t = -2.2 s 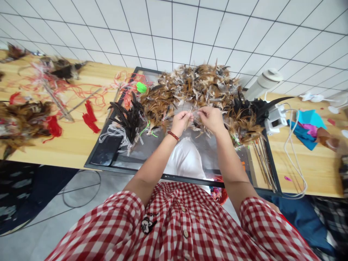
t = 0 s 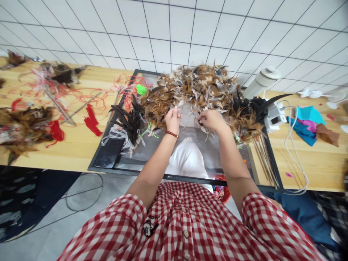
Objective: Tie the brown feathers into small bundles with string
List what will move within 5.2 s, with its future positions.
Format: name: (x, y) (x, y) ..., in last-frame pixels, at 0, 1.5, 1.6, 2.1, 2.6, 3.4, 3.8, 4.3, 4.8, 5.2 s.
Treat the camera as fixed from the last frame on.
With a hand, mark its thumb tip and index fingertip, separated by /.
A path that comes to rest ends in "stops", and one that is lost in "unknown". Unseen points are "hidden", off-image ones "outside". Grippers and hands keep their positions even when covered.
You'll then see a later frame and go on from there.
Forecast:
small bundle of brown feathers: (179, 118) (191, 119) (193, 120) (193, 120) (190, 122) (191, 121) (189, 123) (194, 123) (193, 123) (191, 125)
left hand: (177, 104)/(179, 110) (195, 113)/(193, 121) (197, 114)/(195, 121) (196, 112)/(197, 114) (194, 112)/(193, 118) (194, 113)/(192, 117) (192, 111)/(191, 116) (199, 115)/(197, 117) (195, 114)/(196, 116) (199, 115)/(194, 122)
right hand: (202, 120)/(198, 120) (190, 115)/(190, 114) (194, 110)/(196, 113) (194, 112)/(195, 115) (201, 117)/(199, 115) (192, 117)/(193, 120) (192, 119)/(191, 121) (194, 111)/(198, 113) (190, 114)/(193, 115) (191, 113)/(193, 115)

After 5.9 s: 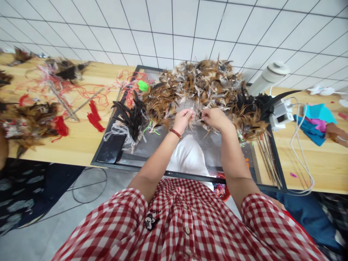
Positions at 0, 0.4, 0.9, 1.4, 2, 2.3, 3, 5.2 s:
left hand: (194, 110)/(194, 114) (195, 115)/(196, 119) (197, 110)/(195, 115) (199, 111)/(196, 118) (202, 112)/(198, 118) (201, 112)/(198, 118) (197, 109)/(195, 115) (187, 106)/(188, 111)
right hand: (204, 118)/(203, 119) (201, 115)/(198, 113) (199, 113)/(197, 114) (199, 112)/(195, 112) (195, 111)/(195, 112) (197, 110)/(196, 113) (207, 120)/(205, 121) unknown

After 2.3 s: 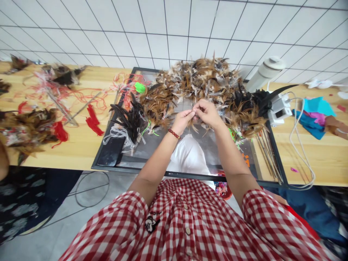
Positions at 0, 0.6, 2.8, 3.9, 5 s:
small bundle of brown feathers: (192, 120) (190, 121) (183, 119) (183, 118) (188, 119)
left hand: (198, 110)/(195, 117) (194, 108)/(193, 114) (184, 106)/(185, 110) (184, 105)/(185, 110) (190, 109)/(191, 113)
right hand: (194, 109)/(193, 112) (206, 118)/(203, 120) unknown

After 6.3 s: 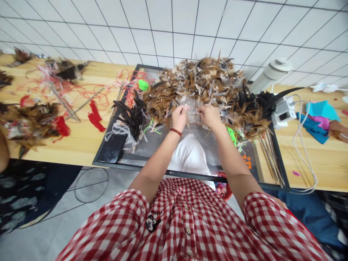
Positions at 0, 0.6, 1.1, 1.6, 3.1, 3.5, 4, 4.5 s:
left hand: (186, 107)/(189, 108) (193, 110)/(195, 113) (186, 103)/(186, 108) (194, 106)/(193, 112) (184, 101)/(184, 107) (183, 105)/(185, 108) (192, 107)/(192, 110) (198, 107)/(194, 117)
right hand: (200, 113)/(197, 113) (199, 109)/(195, 110) (194, 115)/(190, 113) (194, 103)/(195, 106) (191, 122)/(189, 121) (193, 118)/(192, 120) (192, 111)/(192, 115) (193, 108)/(190, 108)

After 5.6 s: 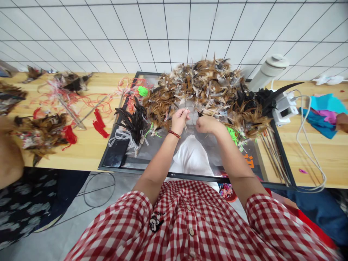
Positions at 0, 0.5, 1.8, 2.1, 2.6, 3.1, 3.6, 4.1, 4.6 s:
small bundle of brown feathers: (186, 120) (189, 119) (192, 122) (191, 118) (193, 122) (189, 121) stops
left hand: (190, 109)/(189, 113) (189, 113)/(192, 114) (194, 111)/(194, 117) (193, 110)/(193, 116) (199, 113)/(198, 119) (193, 111)/(191, 115) (192, 111)/(191, 114) (188, 111)/(188, 112) (192, 111)/(191, 113)
right hand: (199, 128)/(197, 129) (199, 118)/(197, 119) (192, 110)/(194, 112) (193, 109)/(193, 108) (193, 112)/(196, 113) (206, 127)/(205, 127) (199, 112)/(194, 113) (196, 117)/(188, 115) (193, 110)/(194, 109)

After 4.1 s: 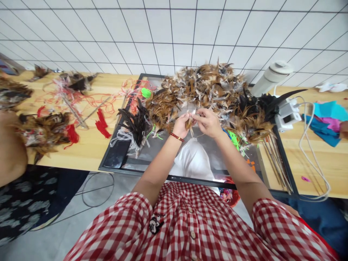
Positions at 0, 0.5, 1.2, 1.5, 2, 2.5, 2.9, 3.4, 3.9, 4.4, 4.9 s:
small bundle of brown feathers: (190, 123) (192, 124) (194, 124) (195, 125) (197, 125) (196, 124) (198, 124) (190, 123) (193, 123) stops
left hand: (191, 113)/(190, 115) (194, 114)/(194, 116) (199, 115)/(197, 119) (201, 116)/(199, 120) (202, 118)/(200, 121) (203, 116)/(199, 121) (204, 116)/(201, 122) (193, 110)/(192, 116) (195, 114)/(194, 118) (197, 112)/(196, 117) (198, 113)/(197, 117)
right hand: (199, 119)/(191, 118) (196, 113)/(197, 112) (198, 111)/(199, 111) (208, 104)/(210, 109) (197, 117)/(198, 118) (200, 114)/(198, 112) (197, 114)/(200, 117) (207, 132)/(205, 130) (201, 119)/(196, 122) (198, 112)/(198, 111) (199, 117)/(199, 118)

